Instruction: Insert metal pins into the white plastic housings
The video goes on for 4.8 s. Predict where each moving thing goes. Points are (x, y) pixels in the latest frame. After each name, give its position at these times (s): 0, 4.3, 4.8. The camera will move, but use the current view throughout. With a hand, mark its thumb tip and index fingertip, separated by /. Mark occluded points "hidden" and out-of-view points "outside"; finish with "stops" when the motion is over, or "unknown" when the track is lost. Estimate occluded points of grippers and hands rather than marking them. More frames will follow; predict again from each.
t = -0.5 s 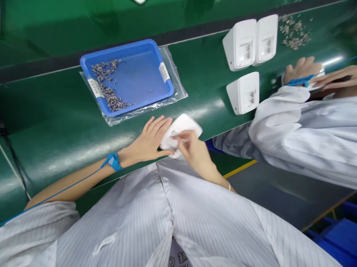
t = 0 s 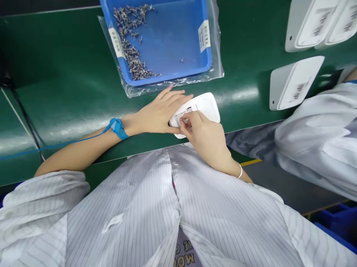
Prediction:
white plastic housing: (196, 113) outside outside
white plastic housing: (296, 83) (296, 83) (243, 25)
left hand: (186, 137)/(197, 97) outside (187, 100)/(201, 70)
right hand: (181, 122)/(185, 121) (188, 70)/(186, 69) (241, 58)/(241, 54)

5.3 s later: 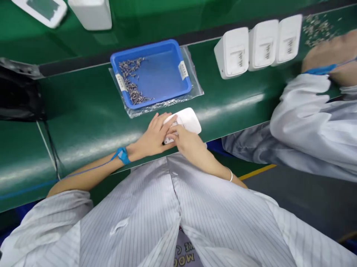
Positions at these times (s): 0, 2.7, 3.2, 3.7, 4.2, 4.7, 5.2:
white plastic housing: (183, 125) (179, 129) (183, 127) hidden outside outside outside
left hand: (178, 144)/(177, 115) (178, 136)/(180, 117) (192, 143)/(188, 107) (144, 66)/outside (94, 22)/(55, 2) (159, 81)/(160, 88) (177, 103)/(173, 104)

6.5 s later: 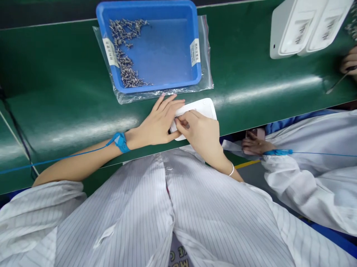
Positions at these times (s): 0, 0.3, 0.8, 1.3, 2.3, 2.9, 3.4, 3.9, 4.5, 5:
white plastic housing: (195, 117) (196, 117) (196, 119) (193, 121) (198, 123) outside outside stops
white plastic housing: (291, 28) (291, 28) (291, 28) (291, 28) (291, 28) (291, 28) (291, 28) (186, 127) (187, 125) (188, 123)
yellow-handled pressing tool: hidden hidden hidden (189, 119) (196, 129) (244, 123) hidden hidden hidden hidden
left hand: (181, 130)/(188, 105) (182, 130)/(188, 106) (182, 130)/(188, 108) (184, 121)/(189, 105) (183, 135)/(190, 104) unknown
right hand: (178, 119)/(182, 123) (178, 120)/(180, 124) (178, 121)/(180, 123) (237, 97)/(193, 74) (184, 160)/(196, 156) (218, 94)/(216, 104) (262, 61)/(268, 49) (184, 132)/(177, 125) (152, 28)/(154, 35) (147, 29)/(157, 33)

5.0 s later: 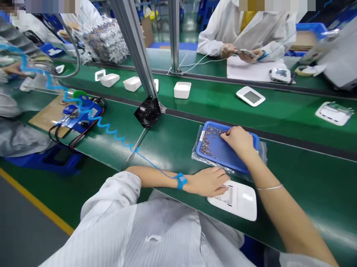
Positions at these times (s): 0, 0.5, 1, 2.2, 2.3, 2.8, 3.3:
white plastic housing: (234, 199) (229, 193) (229, 193) (238, 196) (238, 196) (237, 196) (235, 198)
left hand: (229, 192)/(227, 183) (228, 179)/(226, 178) (228, 186)/(228, 186) (229, 215)/(238, 188) (229, 215)/(238, 189) (228, 211)/(240, 187) (229, 196)/(237, 184)
right hand: (225, 133)/(229, 136) (228, 181)/(232, 182) (232, 190)/(229, 185) (225, 195)/(224, 199) (223, 192)/(221, 196) (224, 192)/(221, 195) unknown

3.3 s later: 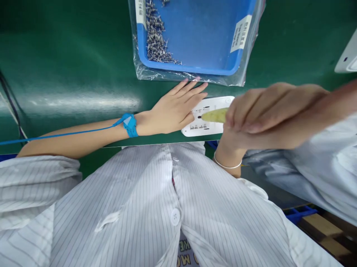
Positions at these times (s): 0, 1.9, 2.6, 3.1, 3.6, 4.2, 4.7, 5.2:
white plastic housing: (208, 116) (230, 126) hidden hidden hidden hidden hidden hidden
white plastic housing: (348, 53) (348, 53) (348, 53) (348, 53) (348, 53) outside (222, 106) (206, 106)
yellow-handled pressing tool: hidden (258, 29) (236, 44) (240, 43) hidden hidden hidden hidden
left hand: (200, 117)/(210, 95) (209, 144)/(232, 102) unknown

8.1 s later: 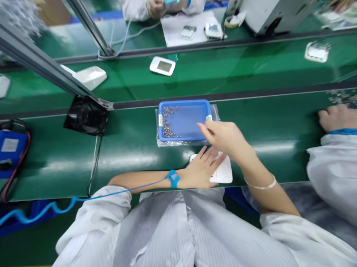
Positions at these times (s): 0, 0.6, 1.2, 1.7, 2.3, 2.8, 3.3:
white plastic housing: (215, 168) (120, 76) (117, 68) stops
blue tray of metal pins: (185, 120) (185, 120) (186, 124) (188, 123) (191, 119) (194, 121) (193, 123)
yellow-handled pressing tool: (210, 131) (221, 137) (229, 143) (229, 143) hidden hidden hidden
left hand: (219, 188)/(224, 157) (130, 75)/(105, 80) (160, 115)/(153, 109) unknown
right hand: (201, 118)/(208, 127) (204, 118)/(204, 116) (207, 117)/(208, 113) (211, 119)/(216, 112) (212, 120)/(215, 113) (217, 118)/(218, 113) (216, 120)/(219, 113)

